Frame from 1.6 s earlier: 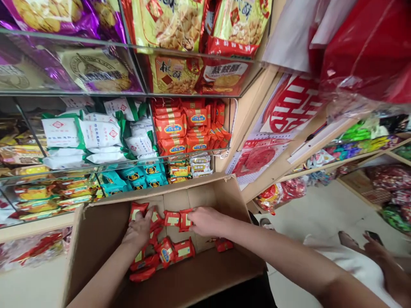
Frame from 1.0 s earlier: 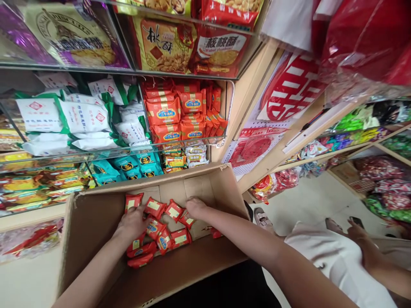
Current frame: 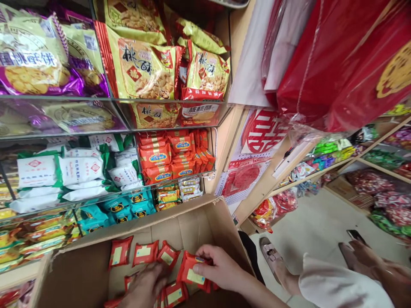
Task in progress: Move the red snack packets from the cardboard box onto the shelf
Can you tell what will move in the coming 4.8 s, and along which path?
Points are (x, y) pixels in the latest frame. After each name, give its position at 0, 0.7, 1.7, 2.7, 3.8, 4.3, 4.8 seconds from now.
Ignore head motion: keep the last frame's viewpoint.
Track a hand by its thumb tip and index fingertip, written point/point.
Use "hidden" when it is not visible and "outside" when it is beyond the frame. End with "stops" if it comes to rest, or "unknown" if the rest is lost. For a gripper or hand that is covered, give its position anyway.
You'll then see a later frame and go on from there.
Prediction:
red snack packet: (195, 272) (182, 239) (178, 249) (180, 140) (182, 147) stops
red snack packet: (168, 256) (168, 256) (168, 256) (168, 256) (168, 256) (158, 264) (170, 255)
left hand: (165, 278)/(167, 267) (164, 221)/(172, 220) (173, 234)/(171, 220) (167, 155)/(165, 134) (166, 189)/(174, 176) unknown
right hand: (195, 268)/(195, 265) (198, 214)/(200, 227) (180, 248)/(181, 220) (189, 145)/(185, 136) (191, 152)/(190, 137) (164, 282)/(157, 255) (167, 269)/(169, 254)

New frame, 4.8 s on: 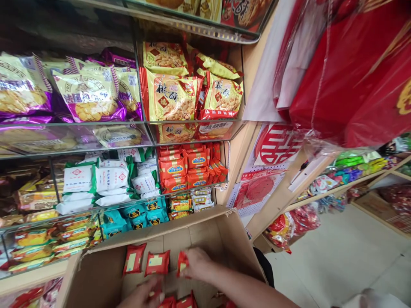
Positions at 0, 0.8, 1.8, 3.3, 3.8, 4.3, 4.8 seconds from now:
red snack packet: (183, 264) (182, 249) (186, 251) (218, 155) (217, 154) (222, 158) (222, 158)
red snack packet: hidden hidden hidden (169, 302) (169, 302) (177, 280) (193, 245)
left hand: (168, 286)/(168, 275) (172, 244)/(172, 251) (178, 239)/(178, 238) unknown
right hand: (180, 279)/(181, 264) (198, 223)/(198, 233) (195, 251)/(196, 236) (223, 158)/(226, 152) (226, 155)/(222, 153) (195, 232)/(197, 223) (209, 223)/(210, 237)

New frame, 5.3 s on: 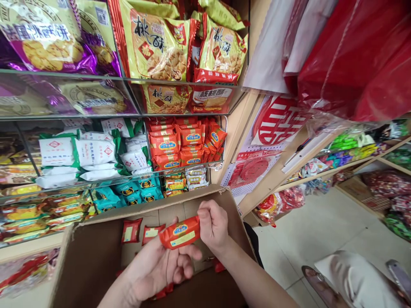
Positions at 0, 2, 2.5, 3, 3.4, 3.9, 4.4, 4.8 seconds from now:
red snack packet: (180, 232) (207, 136) (211, 137) stops
red snack packet: (179, 271) (179, 271) (179, 271) (178, 274) (176, 276) (170, 236) (173, 231) (173, 227)
right hand: (200, 209)/(200, 218) (214, 134)/(210, 136) (211, 147)/(212, 146) (176, 272)/(172, 254) (182, 280)/(177, 265) (178, 209)/(182, 219) (191, 204)/(195, 219) (168, 248)/(183, 256)

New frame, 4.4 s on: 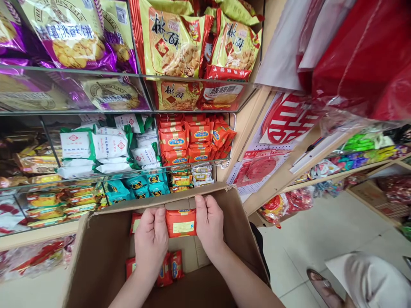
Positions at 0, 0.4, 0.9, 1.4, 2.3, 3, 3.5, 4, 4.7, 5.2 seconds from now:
red snack packet: (182, 223) (181, 220) (176, 225) (198, 136) (206, 135) (201, 135) stops
red snack packet: (175, 265) (175, 265) (175, 265) (175, 265) (175, 265) (176, 267) (176, 255) (176, 241) (190, 221) (184, 224)
left hand: (165, 209)/(166, 219) (176, 216)/(179, 229) (169, 212)/(172, 198) (186, 162)/(182, 132) (208, 149)/(204, 124) (144, 270)/(155, 244) unknown
right hand: (199, 198)/(202, 214) (178, 238)/(191, 247) (186, 224)/(192, 216) (208, 141)/(206, 134) (215, 144)/(214, 124) (181, 281)/(177, 257) (173, 270)/(171, 251) (176, 247)/(177, 232) (200, 197)/(200, 208) (202, 204)/(201, 216)

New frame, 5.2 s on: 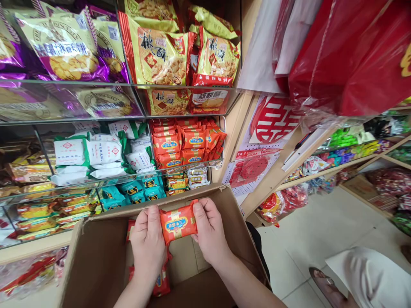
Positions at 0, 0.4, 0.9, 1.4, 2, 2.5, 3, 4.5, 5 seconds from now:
red snack packet: (178, 223) (189, 243) (171, 187) (165, 127) (151, 135) hidden hidden hidden hidden
red snack packet: (130, 230) (130, 230) (130, 230) (130, 230) (130, 230) (130, 230) (130, 230) hidden (176, 233)
left hand: (157, 208)/(161, 220) (187, 236)/(186, 208) (172, 187)/(155, 182) (177, 172)/(174, 157) (180, 175)/(175, 156) (163, 239)/(171, 224) (142, 264)/(156, 240) (139, 237)/(146, 232) (167, 218)/(165, 228)
right hand: (196, 204)/(195, 216) (191, 215)/(193, 222) (179, 211)/(177, 199) (179, 140)/(179, 137) (156, 148)/(160, 135) (151, 132)/(158, 135) (159, 131)/(159, 133) (176, 237)/(182, 244) (183, 216)/(180, 228)

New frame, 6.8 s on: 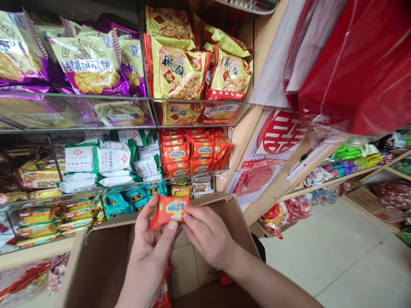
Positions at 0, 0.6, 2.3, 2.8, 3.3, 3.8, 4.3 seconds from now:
red snack packet: (171, 210) (178, 138) hidden hidden hidden hidden hidden
red snack packet: (159, 245) (159, 245) hidden (186, 247) (190, 236) (186, 230) (184, 242)
left hand: (174, 222)/(156, 199) (185, 262)/(183, 252) unknown
right hand: (187, 228)/(182, 217) (181, 140)/(179, 141) (163, 226)/(162, 219) (192, 221)/(198, 234) (204, 204)/(209, 223) (181, 256)/(197, 262) (199, 259)/(189, 233)

